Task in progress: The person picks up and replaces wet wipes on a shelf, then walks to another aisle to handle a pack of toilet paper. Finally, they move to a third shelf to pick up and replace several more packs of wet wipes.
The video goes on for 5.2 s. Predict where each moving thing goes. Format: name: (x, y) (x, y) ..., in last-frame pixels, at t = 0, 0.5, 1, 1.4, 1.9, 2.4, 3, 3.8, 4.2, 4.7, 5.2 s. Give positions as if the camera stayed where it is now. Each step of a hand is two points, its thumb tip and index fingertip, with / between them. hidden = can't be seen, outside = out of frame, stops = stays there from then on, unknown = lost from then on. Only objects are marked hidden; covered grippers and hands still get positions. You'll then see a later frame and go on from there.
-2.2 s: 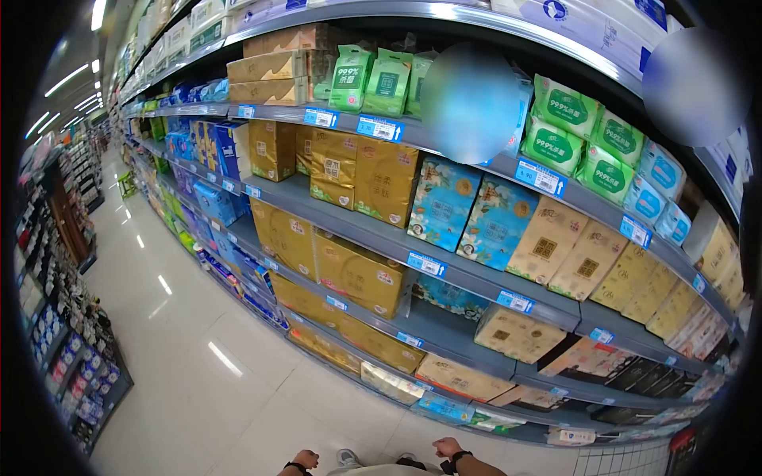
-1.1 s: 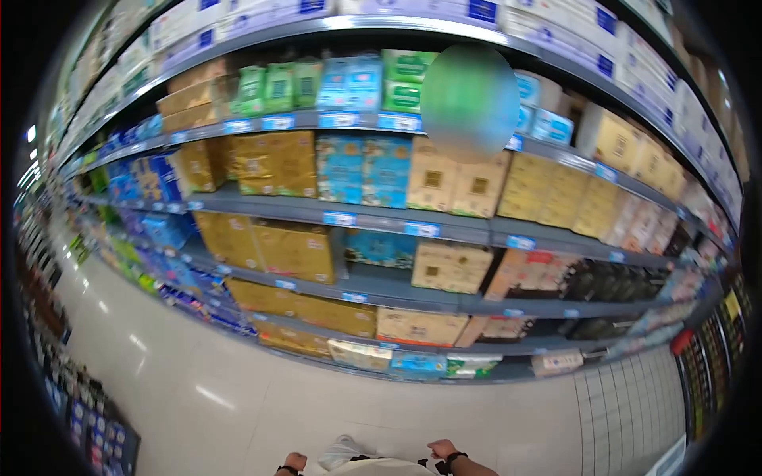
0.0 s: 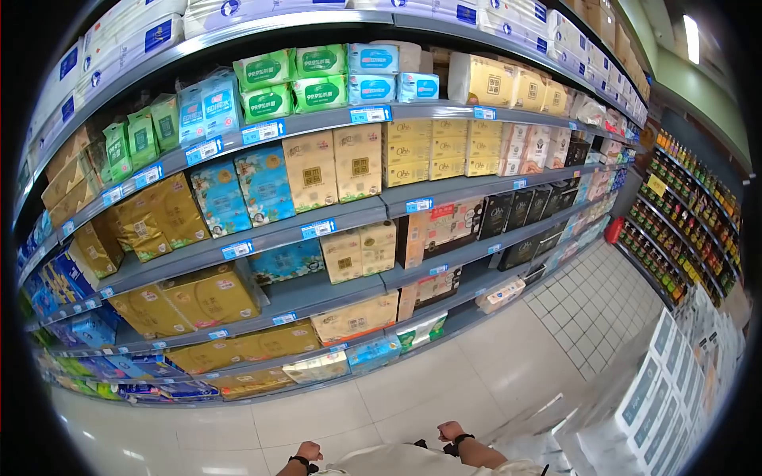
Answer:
small bright blue wet wipes pack: (418, 87) (418, 87) (418, 87) (418, 87) (418, 87) (418, 89) (423, 84) (442, 60) (446, 59) (458, 59) (448, 67)
left hand: (320, 447)/(322, 453) (321, 441)/(324, 445) (307, 390)/(307, 389) (361, 261)/(357, 247) (428, 106)/(405, 87) (430, 80)/(423, 61) (425, 91)/(422, 75) (447, 65)/(428, 49) (447, 63)/(432, 42) (461, 53)/(442, 40) (455, 62)/(433, 55)
right hand: (438, 426)/(438, 432) (429, 423)/(427, 427) (453, 394)/(451, 397) (477, 296)/(474, 294) (495, 134)/(488, 109) (438, 90)/(444, 66) (435, 94)/(434, 83) (455, 67)/(455, 53) (455, 63)/(457, 51) (467, 58)/(460, 51) (450, 84)/(460, 49)

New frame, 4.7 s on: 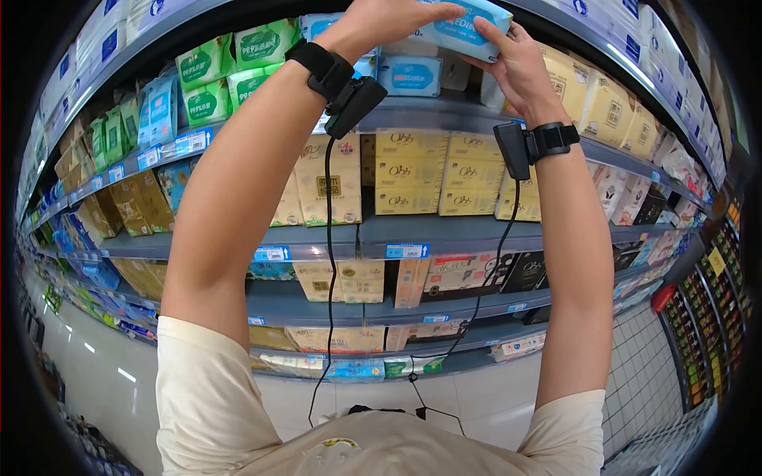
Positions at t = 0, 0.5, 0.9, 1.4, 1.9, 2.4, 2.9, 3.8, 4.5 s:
small bright blue wet wipes pack: (466, 26) (441, 40) (437, 41) (442, 53) (442, 56) (437, 70) (428, 75) (415, 78) (415, 78)
left hand: (457, 10)/outside (443, 27)/(408, 17) (427, 55)/outside (412, 67)/(437, 19) (414, 67)/(442, 21) (419, 76)/(431, 41) (410, 79)/(421, 49) (413, 45)/(404, 38) (300, 393)/(295, 396)
right hand: (481, 23)/(478, 15) (449, 74)/(460, 4) (453, 68)/(457, 15) (450, 48)/(483, 11) (449, 51)/(459, 36) (443, 66)/(453, 53) (431, 69)/(440, 59) (497, 47)/(494, 41) (427, 372)/(430, 375)

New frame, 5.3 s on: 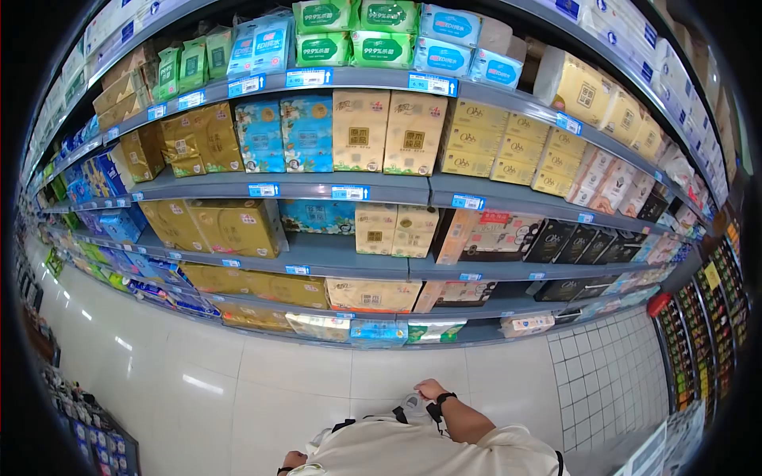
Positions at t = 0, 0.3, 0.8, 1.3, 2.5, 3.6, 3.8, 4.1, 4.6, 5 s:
left hand: (307, 455)/(304, 457) (288, 460)/(287, 462) (267, 463)/(268, 467) (252, 466)/(256, 470) (173, 429)/(178, 436) (136, 419)/(139, 424) (132, 420)/(136, 424) (124, 411)/(128, 416) (100, 376)/(103, 379) (101, 380)/(105, 383)
right hand: (414, 386)/(416, 391) (394, 401)/(396, 410) (353, 397)/(356, 403) (289, 376)/(296, 383) (213, 339)/(221, 345) (162, 353)/(166, 357) (155, 348)/(159, 352) (135, 330)/(139, 334) (120, 311)/(123, 314) (121, 310)/(124, 313)

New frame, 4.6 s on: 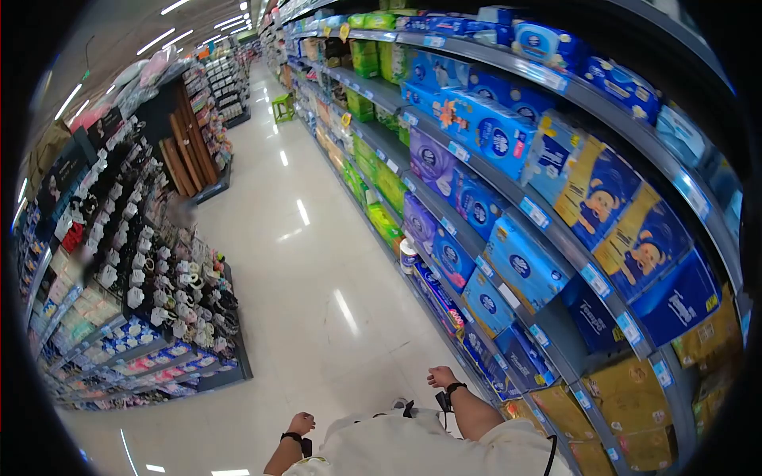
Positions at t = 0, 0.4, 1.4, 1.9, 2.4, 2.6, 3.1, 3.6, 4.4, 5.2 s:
left hand: (312, 416)/(313, 418) (305, 409)/(307, 413) (256, 312)/(259, 318) unknown
right hand: (428, 369)/(428, 372) (428, 362)/(428, 367) (344, 274)/(346, 280) unknown

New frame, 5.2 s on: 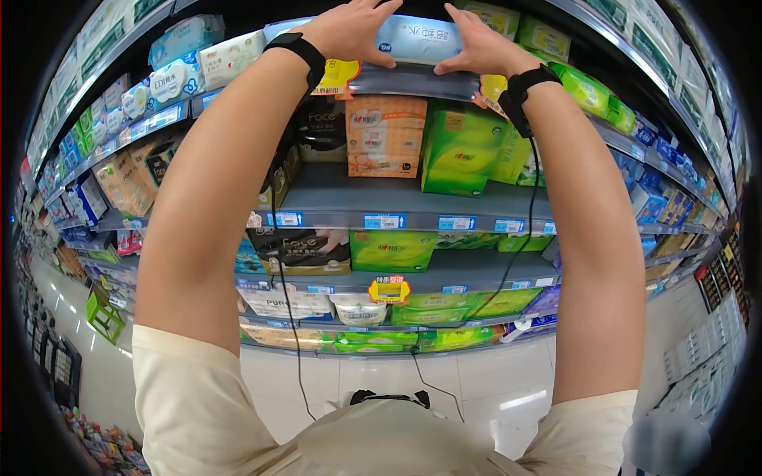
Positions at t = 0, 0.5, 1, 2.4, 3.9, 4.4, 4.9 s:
large pale blue wet wipes pack with white lid: (419, 40) (423, 38) (444, 4) outside (425, 19) (422, 26) (422, 30)
left hand: (389, 46)/outside (402, 55)/(414, 9) (396, 8)/outside outside (406, 24)/(388, 13) (402, 33)/(384, 20) (401, 31)/(377, 9)
right hand: (443, 70)/(450, 6) (437, 63)/(440, 18) (464, 33)/outside outside (451, 23)/(470, 20) (444, 26)/(463, 26) (436, 29)/(467, 25)

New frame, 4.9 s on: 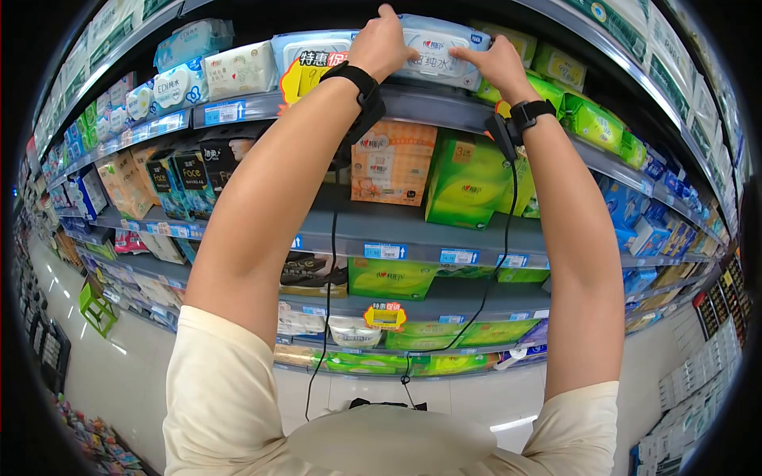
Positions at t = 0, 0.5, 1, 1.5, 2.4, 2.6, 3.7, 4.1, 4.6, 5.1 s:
left hand: (416, 53)/(391, 27) (413, 69)/(397, 45) (401, 6)/outside (311, 291)/(304, 291) (321, 461)/(317, 463) (320, 462)/(322, 467) outside outside outside outside
right hand: (453, 53)/(485, 51) (449, 69)/(481, 64) (490, 36)/(508, 24) (461, 331)/(461, 323) (445, 413)/(444, 417) (438, 411)/(438, 415) outside outside outside outside

